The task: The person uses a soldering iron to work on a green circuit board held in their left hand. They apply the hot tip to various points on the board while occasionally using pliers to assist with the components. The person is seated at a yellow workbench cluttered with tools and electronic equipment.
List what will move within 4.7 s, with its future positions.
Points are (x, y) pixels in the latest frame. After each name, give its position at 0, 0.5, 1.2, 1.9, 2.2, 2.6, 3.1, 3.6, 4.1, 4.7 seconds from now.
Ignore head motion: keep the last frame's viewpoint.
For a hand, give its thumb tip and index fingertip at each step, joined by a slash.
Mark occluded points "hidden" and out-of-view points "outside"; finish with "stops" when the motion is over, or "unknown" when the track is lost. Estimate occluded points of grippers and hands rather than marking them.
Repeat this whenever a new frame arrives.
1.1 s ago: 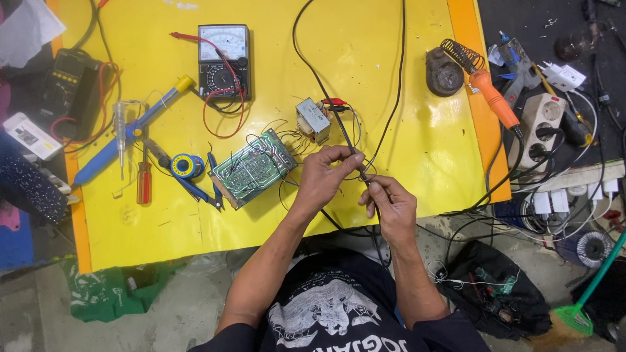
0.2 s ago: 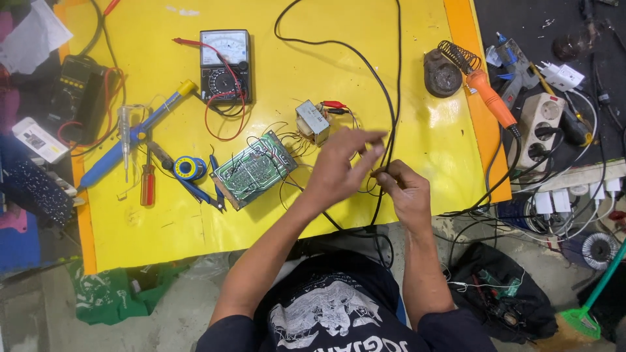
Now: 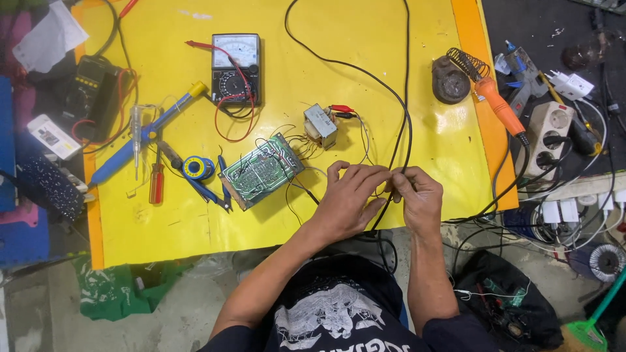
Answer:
black power cord with plug: (397, 181) (393, 188) (377, 190) (375, 188) (378, 195) (380, 203) (377, 202) (367, 199) (377, 185) (368, 182)
left hand: (383, 198)/(393, 174) (377, 205)/(379, 206) (370, 211)/(374, 209) (375, 218)/(370, 214) (371, 221)/(370, 216) (374, 240)/(368, 217) (375, 234)/(366, 221) (360, 213)/(361, 212) (355, 209)/(353, 211) (343, 207)/(343, 195)
right hand: (396, 174)/(391, 175) (404, 157)/(396, 163) (381, 139)/(375, 143) (373, 190)/(371, 191) (379, 185)/(379, 192) (383, 179)/(379, 186) (374, 201)/(373, 197) (378, 180)/(377, 181) (399, 167)/(390, 168) (384, 163)/(381, 165)

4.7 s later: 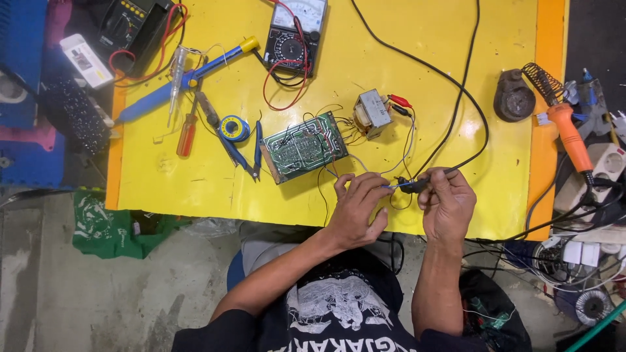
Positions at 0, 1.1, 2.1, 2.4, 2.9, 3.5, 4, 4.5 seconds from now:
black power cord with plug: (415, 186) (467, 219) (508, 223) (611, 310) (594, 271) (433, 160) (437, 172) (414, 164)
left hand: (387, 206)/(391, 194) (365, 194)/(366, 191) (369, 211)/(372, 190) (367, 214)/(366, 203) (265, 182)/(252, 167) (373, 181)/(371, 159) (366, 181)/(368, 163) (268, 181)/(249, 168)
right hand: (438, 170)/(433, 171) (479, 196)/(478, 195) (505, 232)/(505, 224) (604, 326)/(610, 297) (594, 283)/(607, 276) (417, 167)/(419, 153) (420, 179)/(421, 165) (397, 173)/(399, 162)

